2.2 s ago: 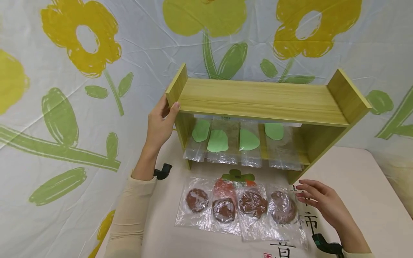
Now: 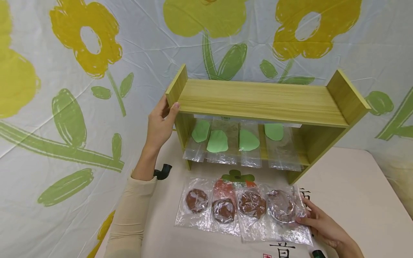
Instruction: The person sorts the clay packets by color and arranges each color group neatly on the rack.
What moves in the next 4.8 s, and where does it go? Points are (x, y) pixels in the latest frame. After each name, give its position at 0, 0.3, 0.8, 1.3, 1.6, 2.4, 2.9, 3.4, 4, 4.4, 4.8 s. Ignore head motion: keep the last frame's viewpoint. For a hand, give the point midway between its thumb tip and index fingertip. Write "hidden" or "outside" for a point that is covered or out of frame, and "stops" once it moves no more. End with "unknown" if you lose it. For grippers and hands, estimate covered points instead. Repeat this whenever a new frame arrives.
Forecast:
brown clay packet: (284, 211) (284, 211) (276, 206) (252, 206) (250, 206) (265, 133) (240, 77) (216, 77) (210, 83) (210, 84) (211, 87)
right hand: (300, 209) (303, 208) (292, 204) (267, 201) (265, 200) (285, 128) (256, 70) (228, 69) (221, 74) (220, 74) (230, 66)

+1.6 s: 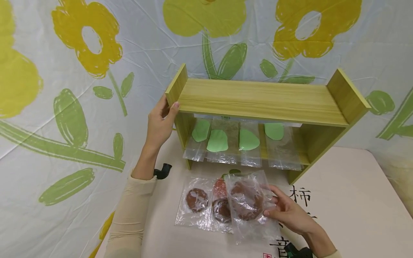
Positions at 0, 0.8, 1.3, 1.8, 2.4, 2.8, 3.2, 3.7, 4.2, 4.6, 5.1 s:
brown clay packet: (250, 205) (264, 133) (239, 77) (215, 77) (210, 82) (210, 84) (211, 87) stops
left hand: (176, 97) (177, 96) (182, 93) stops
right hand: (265, 200) (284, 128) (256, 70) (228, 69) (221, 74) (220, 74) (230, 66) (250, 85) (266, 131) (273, 156) (277, 175)

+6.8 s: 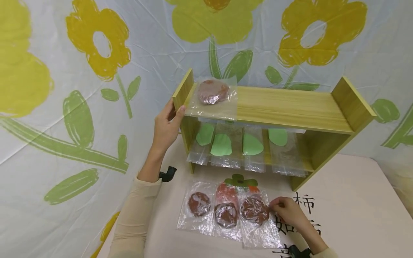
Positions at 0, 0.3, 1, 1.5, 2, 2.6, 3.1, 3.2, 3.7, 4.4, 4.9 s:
brown clay packet: (256, 214) (255, 215) (253, 213) (254, 213) (258, 212) (267, 207) (282, 170) (284, 160) (280, 94) (254, 89) (248, 92)
right hand: (273, 208) (272, 208) (265, 209) (267, 210) (273, 209) (286, 197) (306, 162) (308, 153) (304, 93) (272, 81) (265, 84)

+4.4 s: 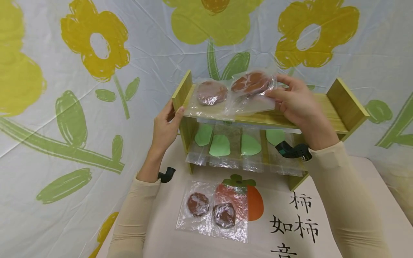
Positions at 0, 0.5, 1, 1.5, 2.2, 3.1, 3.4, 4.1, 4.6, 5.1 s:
right hand: (269, 82) (262, 86) (280, 80) (288, 109) (270, 158) (257, 200) (256, 205) (250, 205) (243, 205) (239, 204)

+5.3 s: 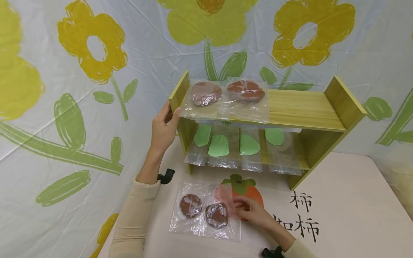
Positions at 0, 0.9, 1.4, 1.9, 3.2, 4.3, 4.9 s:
brown clay packet: (219, 211) (221, 209) (222, 209) (226, 208) (273, 166) (293, 86) (285, 94)
right hand: (235, 207) (233, 204) (232, 209) (237, 208) (288, 170) (311, 86) (299, 91)

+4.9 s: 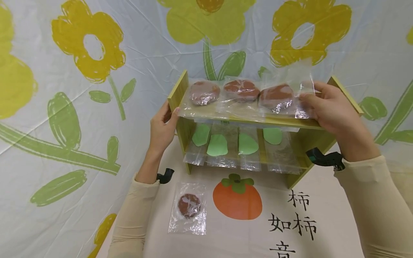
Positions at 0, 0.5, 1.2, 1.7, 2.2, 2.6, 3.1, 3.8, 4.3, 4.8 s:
brown clay packet: (284, 92) (279, 94) (279, 100) stops
right hand: (298, 90) (294, 88) (313, 87) (293, 135) (254, 170) (229, 190) (215, 190) (206, 185) stops

